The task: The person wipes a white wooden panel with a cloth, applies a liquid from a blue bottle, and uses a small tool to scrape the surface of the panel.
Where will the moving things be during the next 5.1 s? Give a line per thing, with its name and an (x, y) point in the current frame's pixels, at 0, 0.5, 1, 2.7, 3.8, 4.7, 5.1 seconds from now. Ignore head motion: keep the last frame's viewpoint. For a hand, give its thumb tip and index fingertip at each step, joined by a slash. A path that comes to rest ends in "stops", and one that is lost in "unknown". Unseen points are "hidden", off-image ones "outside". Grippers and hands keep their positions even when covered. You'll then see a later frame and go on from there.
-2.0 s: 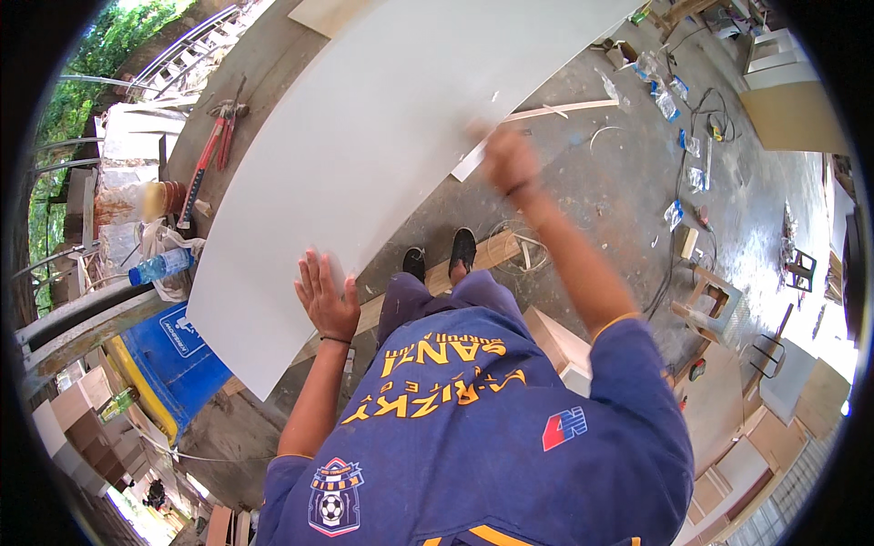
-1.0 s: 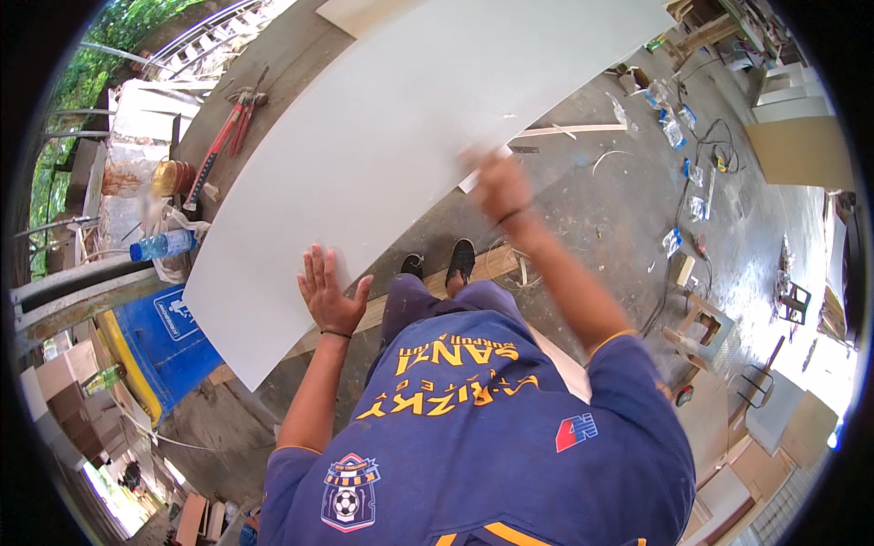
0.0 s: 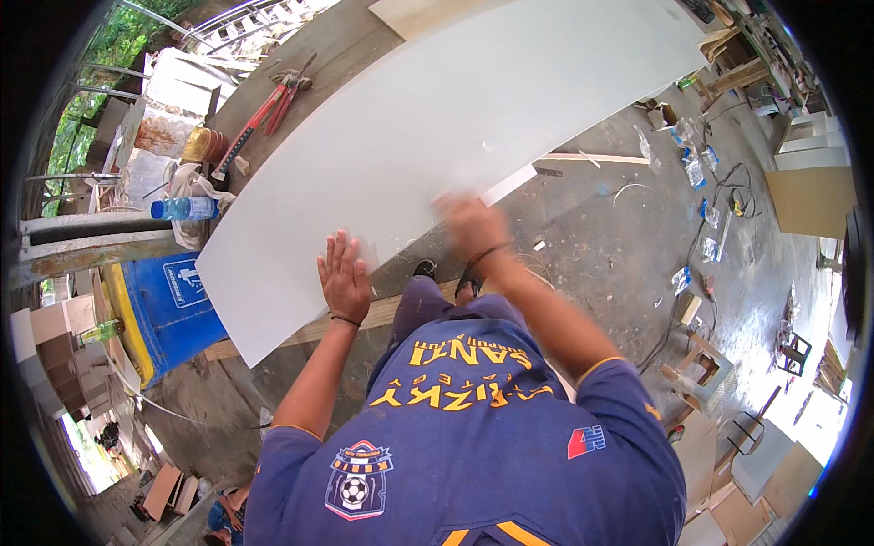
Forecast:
small metal scraper blade: (441, 202) (523, 156) (544, 153) (588, 262) (582, 114) (518, 170) (627, 102)
left hand: (362, 261)/(354, 239) (349, 269)/(350, 247) (315, 226)/(309, 201) (503, 191)/(520, 158) unknown
right hand: (458, 217)/(441, 202) (530, 180)/(520, 152) (535, 181)/(528, 152) (578, 275)/(588, 265) (598, 136)/(589, 113) (548, 184)/(529, 165) (632, 122)/(623, 97)

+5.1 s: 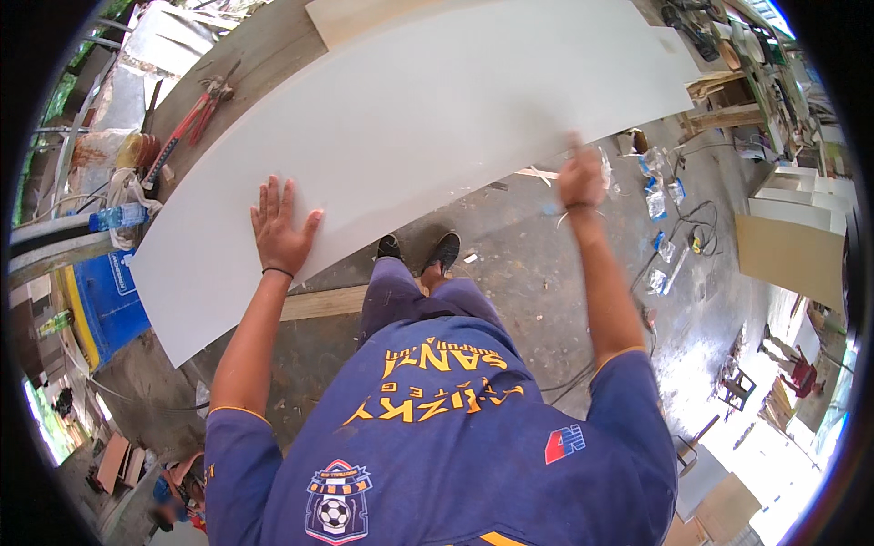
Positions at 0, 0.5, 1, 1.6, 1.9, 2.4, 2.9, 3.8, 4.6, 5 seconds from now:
small metal scraper blade: (574, 139) (577, 133) (558, 139) (435, 190) (555, 134) (536, 149) (510, 159) (381, 229) (551, 280) (654, 158)
right hand: (573, 163)/(570, 133) (580, 156)/(574, 126) (563, 162)/(554, 133) (456, 208)/(431, 181) (544, 173)/(539, 140) (530, 179)/(528, 149) (512, 191)/(508, 157) (406, 250)/(380, 227) (540, 292)/(548, 282) (652, 166)/(652, 160)

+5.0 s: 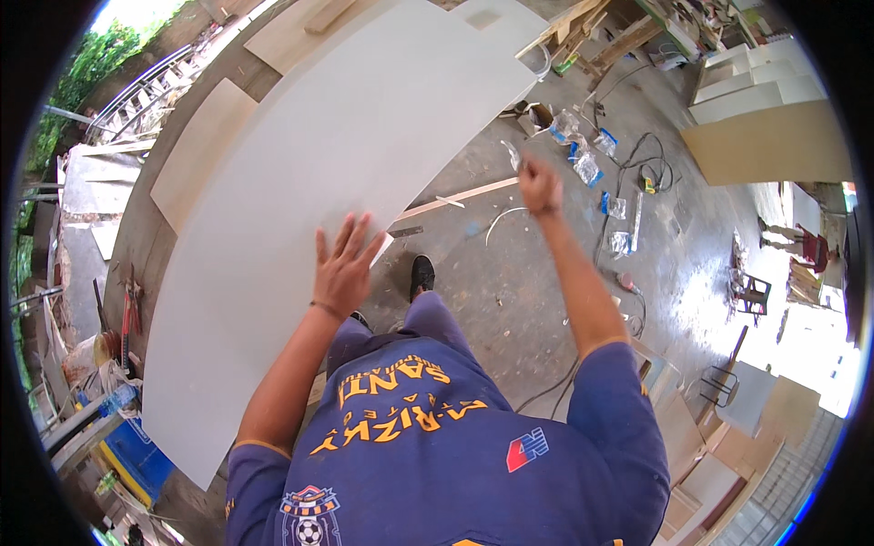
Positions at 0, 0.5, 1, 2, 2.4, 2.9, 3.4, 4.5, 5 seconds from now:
small metal scraper blade: (522, 156) (374, 234) (420, 176) (491, 107) (362, 236) (338, 273) (309, 328) (355, 236) (334, 314)
left hand: (365, 263)/(381, 233) (251, 283)/(233, 265) (251, 277)/(233, 260) (260, 271)/(241, 254) (260, 273)/(239, 256) (257, 273)/(243, 255) (253, 273)/(243, 256) (247, 270)/(242, 251) (280, 285)/(267, 256)
right hand: (521, 167)/(521, 159) (404, 240)/(383, 222) (431, 191)/(413, 173) (500, 131)/(486, 109) (386, 250)/(362, 238) (358, 287)/(332, 273) (335, 332)/(307, 326) (379, 254)/(356, 233) (360, 333)/(338, 319)

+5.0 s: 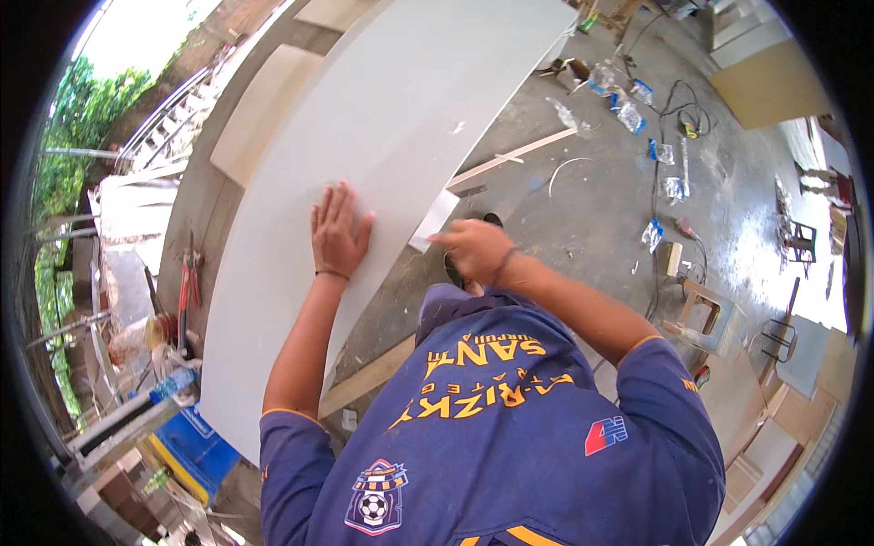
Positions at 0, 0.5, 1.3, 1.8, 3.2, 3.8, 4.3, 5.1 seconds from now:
small metal scraper blade: (427, 239) (543, 222) (577, 32) (520, 74) (496, 98) (559, 31) (562, 19) (508, 79)
left hand: (367, 216)/(350, 189) (483, 145)/(489, 108) (425, 83)/(416, 60) unknown
right hand: (457, 256)/(432, 244) (543, 243)/(545, 225) (582, 44)/(575, 27) (536, 93)/(517, 69) (531, 97)/(506, 87) (572, 42)/(554, 32) (577, 37)/(559, 26) (528, 93)/(507, 78)

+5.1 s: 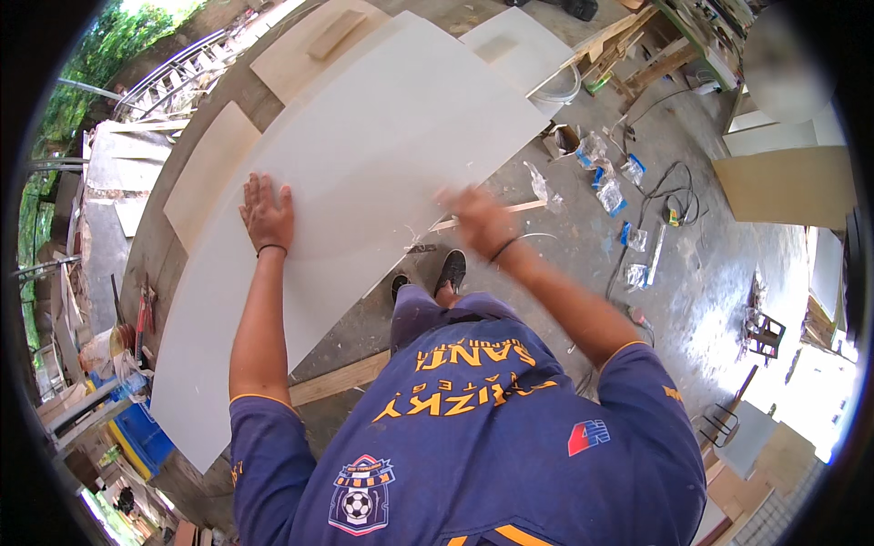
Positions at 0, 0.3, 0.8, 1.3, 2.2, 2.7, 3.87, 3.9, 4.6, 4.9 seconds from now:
small metal scraper blade: (442, 197) (420, 221) (476, 172) (516, 137) (319, 334) (501, 307) (444, 201) (450, 196) (561, 114) (524, 146)
right hand: (461, 216)/(441, 196) (444, 237)/(419, 222) (487, 197)/(474, 169) (516, 170)/(509, 145) (343, 341)/(321, 332) (498, 302)/(502, 291) (461, 211)/(462, 206) (463, 209)/(464, 204) (555, 137)/(552, 133) (528, 159)/(524, 157)

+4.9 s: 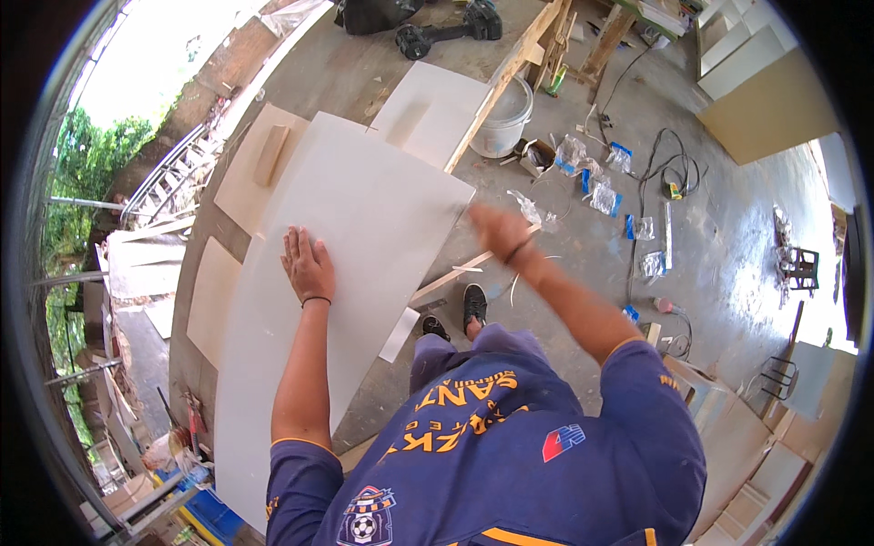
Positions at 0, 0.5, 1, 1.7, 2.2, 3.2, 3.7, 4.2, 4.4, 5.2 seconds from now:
small metal scraper blade: (468, 207) (500, 158) (473, 192) (499, 159) (475, 188) (471, 186) (474, 187) (480, 186) (465, 199) (432, 257)
right hand: (475, 220)/(472, 218) (497, 180)/(497, 178) (484, 201)/(478, 194) (500, 184)/(497, 180) (481, 197)/(484, 194) (482, 199)/(488, 196) (485, 199)/(489, 196) (486, 194)/(494, 193) (477, 206)/(486, 205) (446, 265)/(447, 260)

